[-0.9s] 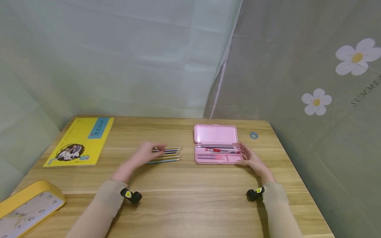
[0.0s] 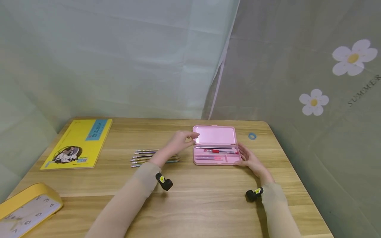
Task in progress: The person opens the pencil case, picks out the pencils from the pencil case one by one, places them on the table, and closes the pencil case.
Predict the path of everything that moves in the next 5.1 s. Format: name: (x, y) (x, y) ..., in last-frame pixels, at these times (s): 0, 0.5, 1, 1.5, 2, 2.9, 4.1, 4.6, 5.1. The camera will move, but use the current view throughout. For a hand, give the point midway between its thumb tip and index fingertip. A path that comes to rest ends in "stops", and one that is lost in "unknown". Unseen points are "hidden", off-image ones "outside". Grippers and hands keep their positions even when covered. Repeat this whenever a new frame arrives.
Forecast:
left hand: (191, 138) (196, 141) (197, 145) stops

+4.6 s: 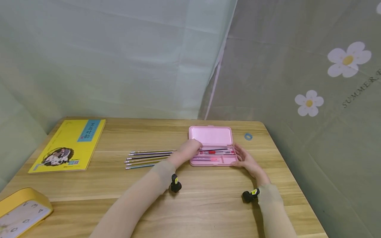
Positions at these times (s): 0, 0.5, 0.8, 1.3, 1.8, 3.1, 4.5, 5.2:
dark striped pencil: (211, 150) (211, 149) (211, 148) (209, 147) (197, 144) (151, 160) (151, 168) (151, 169)
left hand: (194, 149) (194, 149) (194, 149) (191, 147) (177, 144) (131, 162) (128, 168) (129, 169)

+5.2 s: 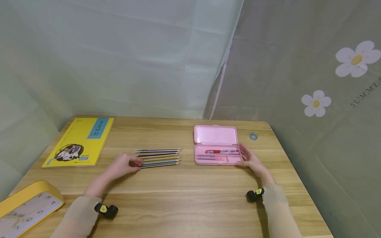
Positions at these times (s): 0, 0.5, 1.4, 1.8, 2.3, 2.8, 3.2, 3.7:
left hand: (135, 166) (138, 164) (170, 134) (182, 132) (187, 132) stops

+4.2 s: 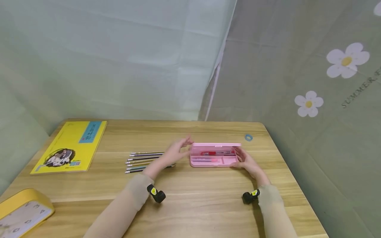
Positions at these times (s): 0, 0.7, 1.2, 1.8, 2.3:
left hand: (185, 143) (186, 154) stops

